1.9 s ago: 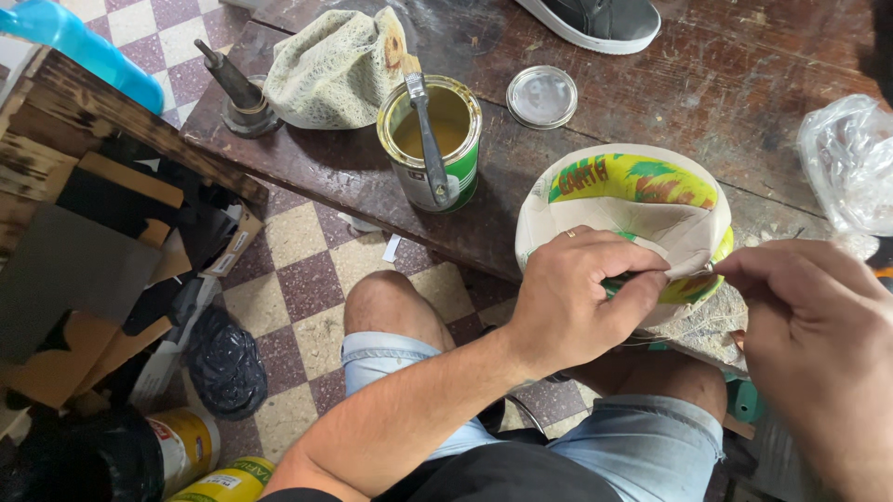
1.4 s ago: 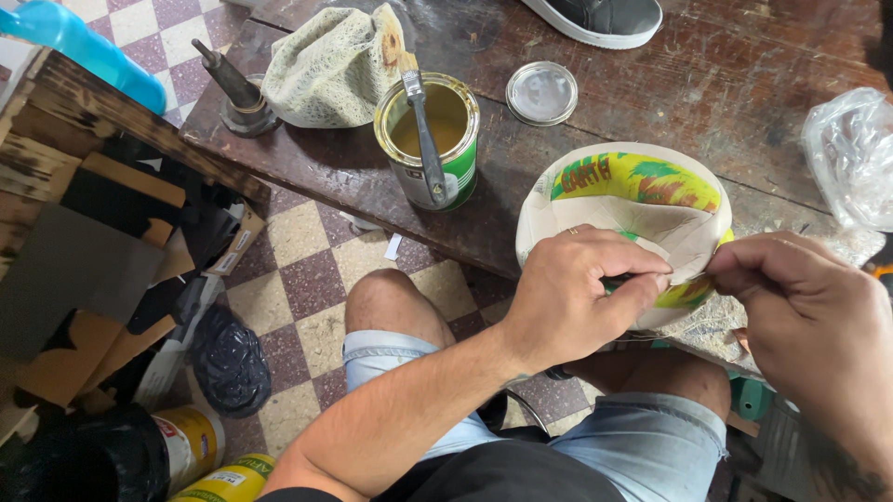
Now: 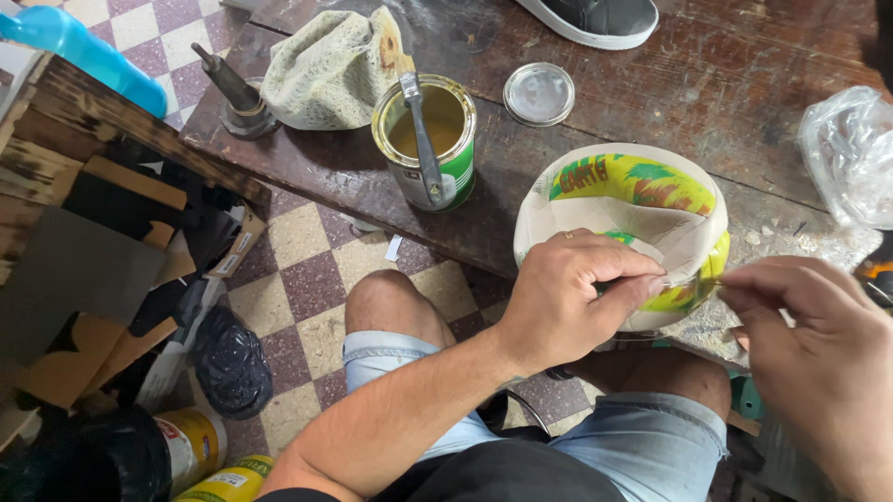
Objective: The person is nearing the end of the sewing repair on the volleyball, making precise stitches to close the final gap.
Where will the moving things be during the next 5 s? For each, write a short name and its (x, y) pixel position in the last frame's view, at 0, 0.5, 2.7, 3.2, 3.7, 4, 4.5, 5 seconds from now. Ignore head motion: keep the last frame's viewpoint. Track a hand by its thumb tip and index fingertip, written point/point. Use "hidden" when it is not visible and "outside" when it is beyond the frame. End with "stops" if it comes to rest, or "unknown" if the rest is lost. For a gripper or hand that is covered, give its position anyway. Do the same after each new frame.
deflated white, yellow and green volleyball: (625, 226) (624, 231) (694, 229) (704, 225) (706, 221) (705, 221) (698, 226) (689, 230)
sewing needle with white thread: (706, 283) (692, 289) hidden (661, 284) (654, 300) (647, 307) (643, 308) (622, 350)
left hand: (657, 279)/(660, 280) (654, 294)/(662, 283) (709, 254)/(706, 246) (710, 260)/(704, 245) (703, 251)/(706, 244) (703, 254)/(705, 249) (698, 256)/(699, 250) (693, 259)/(691, 252)

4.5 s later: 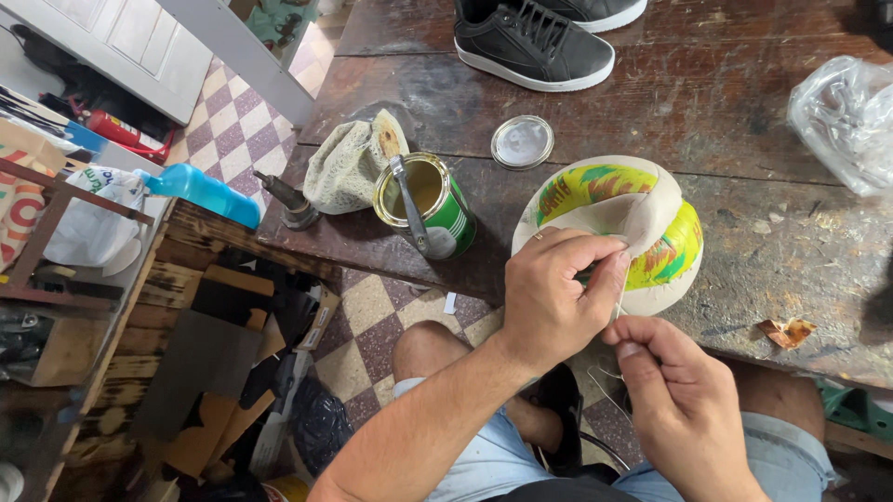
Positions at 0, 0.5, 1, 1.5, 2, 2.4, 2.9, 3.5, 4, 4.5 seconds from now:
deflated white, yellow and green volleyball: (614, 229) (612, 233) (618, 246) (608, 254) (608, 258) (593, 257) (560, 248) (577, 250) (577, 251) (572, 256)
sewing needle with white thread: (618, 312) (620, 357) stops
left hand: (620, 254)/(623, 249) (617, 257)/(624, 251) (599, 275)/(598, 183) (597, 295)/(553, 266) (587, 285)/(577, 277) (538, 237)/(540, 258) (572, 283)/(548, 246) (567, 307)/(533, 272) (597, 298)/(572, 235) (566, 255)/(550, 230)
right hand: (628, 350)/(605, 348) (660, 302)/(694, 276) (652, 299)/(707, 238) (659, 322)/(697, 265) (649, 320)/(675, 263) (668, 316)/(678, 279) (633, 269)/(666, 212) (633, 237)/(646, 190) (604, 258)/(631, 190) (615, 238)/(650, 212)

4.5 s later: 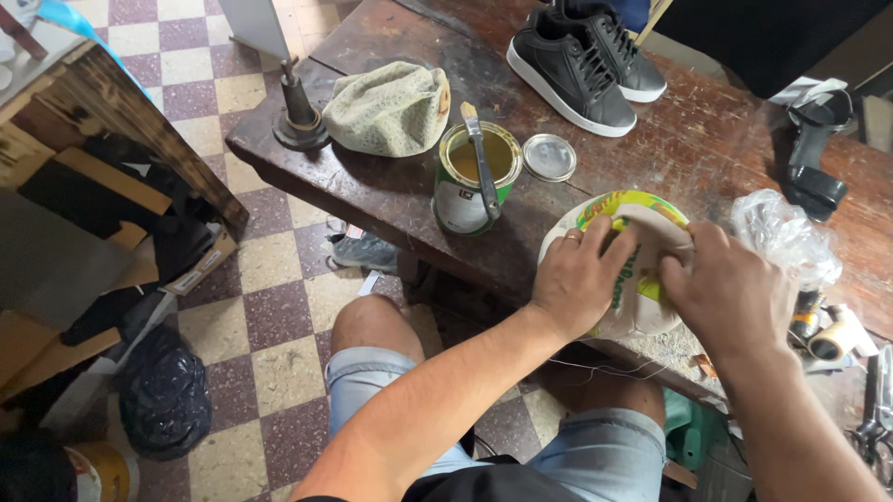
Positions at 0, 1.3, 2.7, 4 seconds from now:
deflated white, yellow and green volleyball: (625, 262) (682, 273) (680, 277) (659, 276)
sewing needle with white thread: (608, 370) (676, 261) (678, 272) hidden
left hand: (620, 260)/(628, 234) (711, 227)/(680, 236) (708, 235)/(677, 240) (643, 258)/(640, 241)
right hand: (671, 257)/(694, 246) (692, 306)/(677, 317) (661, 325)/(648, 339) (699, 281)/(686, 293)

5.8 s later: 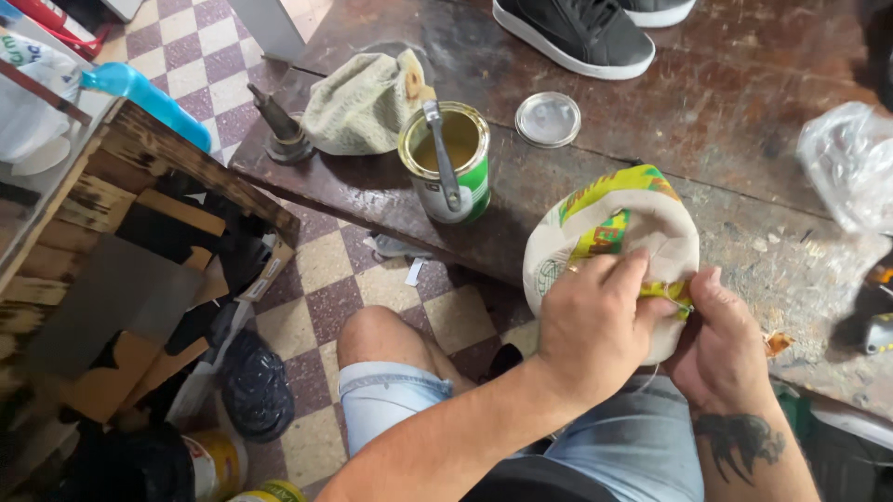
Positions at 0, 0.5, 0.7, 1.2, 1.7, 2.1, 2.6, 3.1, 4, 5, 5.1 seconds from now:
deflated white, yellow and green volleyball: (614, 254) (626, 256) (633, 252) (650, 247) (652, 242) (653, 237) (665, 240) (684, 233) (682, 228) (692, 234) (693, 234)
sewing needle with white thread: (650, 376) (650, 376) (650, 376) (650, 376) (650, 376) (650, 376) (650, 376) (650, 333) (649, 254) (678, 271) (678, 272)
left hand: (669, 306)/(642, 259) (661, 291)/(646, 251) (650, 273)/(650, 238) (589, 238)/(598, 213) (610, 249)/(620, 226) (636, 255)/(653, 230) (644, 255)/(651, 225) (666, 240)/(666, 215) (689, 236)/(698, 223) (685, 233)/(705, 226) (689, 235)/(709, 227)
right hand: (707, 266)/(651, 250) (671, 269)/(667, 290) (693, 249)/(665, 260) (700, 266)/(738, 239) (661, 263)/(731, 216) (679, 274)/(675, 238) (666, 265)/(674, 233) (696, 267)/(679, 234) (701, 253)/(710, 210) (757, 248)/(735, 241) (756, 250)/(733, 240)

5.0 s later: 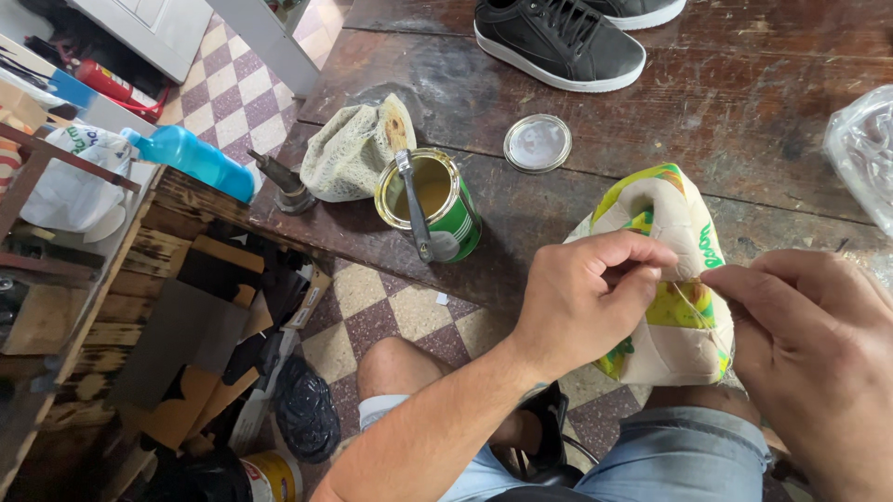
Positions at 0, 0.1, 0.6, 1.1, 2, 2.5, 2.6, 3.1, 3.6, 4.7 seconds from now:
deflated white, yellow and green volleyball: (656, 272) (656, 273) (647, 270) (648, 270) (635, 273) stops
sewing needle with white thread: (689, 287) (689, 288) (688, 289) (690, 286) (701, 311) (713, 308) (743, 297) (722, 329) hidden (709, 315)
left hand: (649, 271)/(670, 263) (651, 274)/(673, 265) (648, 295)/(678, 271) (644, 302)/(679, 272) (657, 322)/(688, 291) (654, 320)/(683, 290) (652, 317)/(682, 290) (654, 319)/(685, 293) stops
right hand: (737, 281)/(708, 276) (738, 282)/(707, 274) (744, 298)/(713, 283) (751, 302)/(710, 282) (713, 361)/(721, 308) (758, 309)/(743, 298) (763, 325)/(779, 300) (760, 356)/(743, 348) (765, 319)/(781, 300) (757, 317)/(730, 309)

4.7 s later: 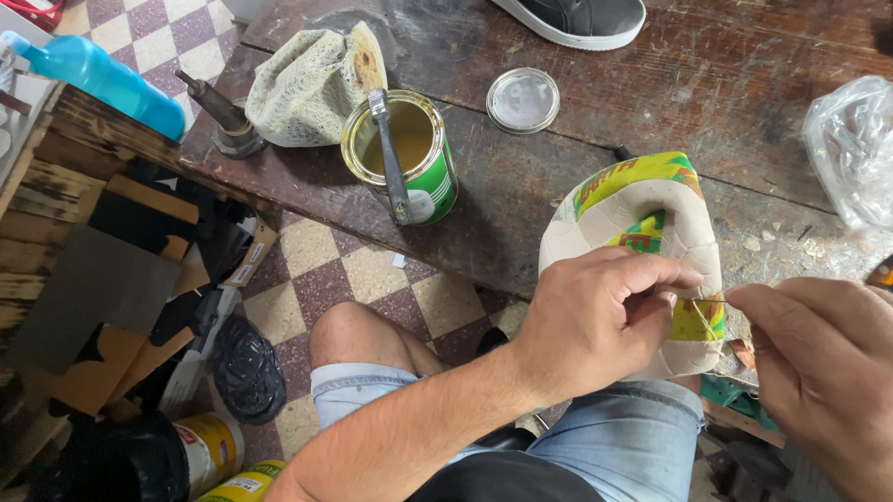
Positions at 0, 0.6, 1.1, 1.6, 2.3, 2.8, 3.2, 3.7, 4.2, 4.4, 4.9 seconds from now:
sewing needle with white thread: (706, 300) (697, 304) (706, 303) (704, 305) (712, 299) (705, 311) (701, 322) (696, 325) (711, 315) (706, 322) (671, 322)
left hand: (663, 304)/(694, 280) (661, 305)/(696, 280) (662, 299)/(696, 283) (660, 299)/(695, 282) (659, 301)/(697, 281) (669, 306)/(705, 289) (675, 308)/(706, 295) (674, 307)/(700, 290) (682, 313)/(701, 295) (686, 317)/(703, 301) (661, 304)/(697, 293)
right hand: (756, 305)/(732, 296) (723, 334)/(713, 296) (746, 309)/(729, 292) (772, 321)/(734, 304) (748, 303)/(728, 298) (735, 316)/(715, 311) (734, 327)/(714, 325) (715, 328)/(707, 326) (753, 299)/(735, 310) (748, 313)/(716, 321) (681, 324)/(675, 319)

